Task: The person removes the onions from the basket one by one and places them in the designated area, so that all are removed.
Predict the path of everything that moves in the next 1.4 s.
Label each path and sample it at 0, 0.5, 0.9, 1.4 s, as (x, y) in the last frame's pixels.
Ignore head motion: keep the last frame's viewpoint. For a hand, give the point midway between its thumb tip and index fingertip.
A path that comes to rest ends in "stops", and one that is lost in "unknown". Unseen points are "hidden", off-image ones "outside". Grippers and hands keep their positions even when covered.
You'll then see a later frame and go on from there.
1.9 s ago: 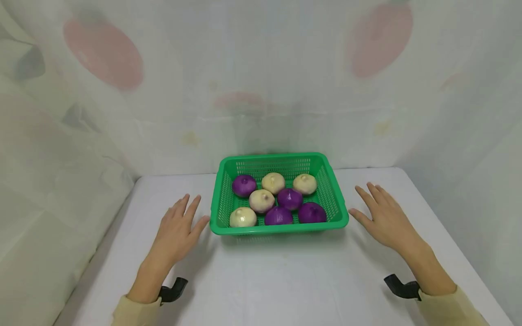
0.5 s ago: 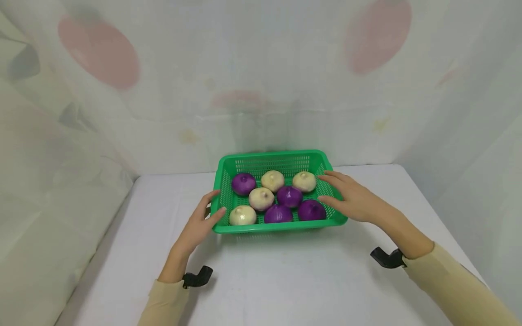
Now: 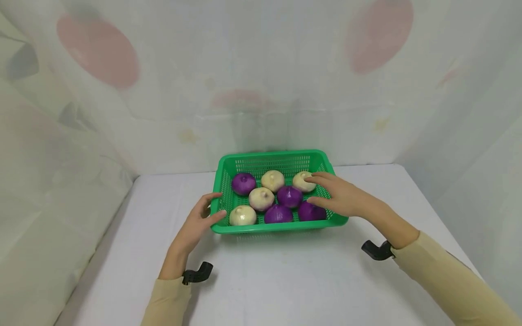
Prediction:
right hand: (302, 191) (290, 197) (283, 199) (278, 199)

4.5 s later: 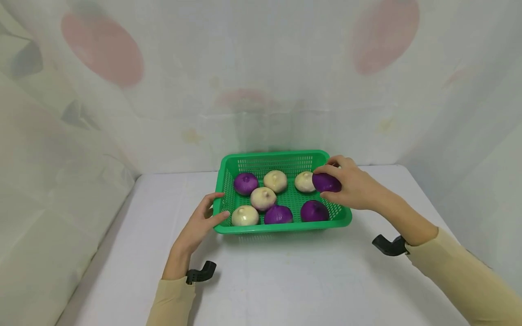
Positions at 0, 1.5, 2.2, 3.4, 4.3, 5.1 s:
purple onion: (327, 182) (353, 173) (349, 182) stops
right hand: (314, 186) (341, 173) (338, 181) (340, 165) (313, 176) (297, 193)

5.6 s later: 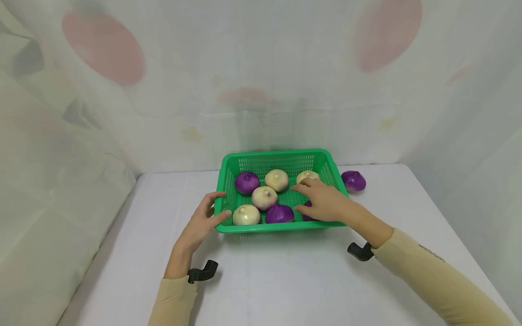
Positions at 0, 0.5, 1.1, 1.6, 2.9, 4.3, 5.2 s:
purple onion: (279, 215) (279, 215) (279, 215) (278, 214) (302, 195) (358, 168) (375, 170)
right hand: (288, 200) (273, 206) (263, 213) (263, 218) (289, 198) (348, 168) (367, 169)

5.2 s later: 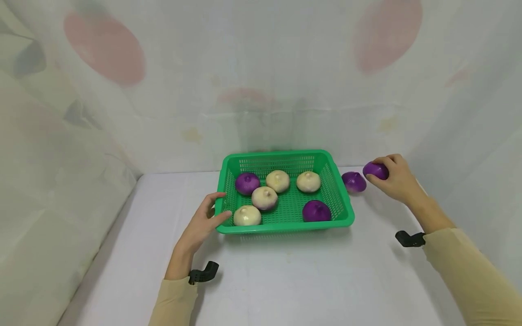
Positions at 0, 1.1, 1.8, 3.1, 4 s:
purple onion: (376, 171) (378, 183) stops
right hand: (368, 170) (370, 180) (369, 168) (330, 158) (293, 169)

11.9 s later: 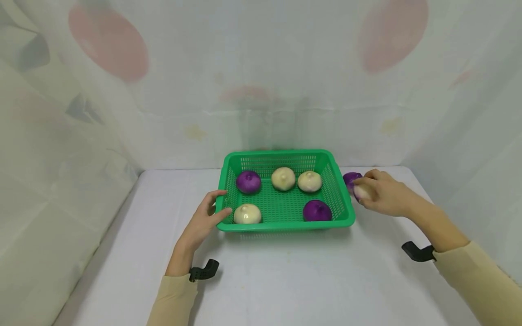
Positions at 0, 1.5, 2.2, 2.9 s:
white onion with purple base: (365, 191) (362, 205) stops
right hand: (354, 192) (348, 206) (350, 197) (344, 180)

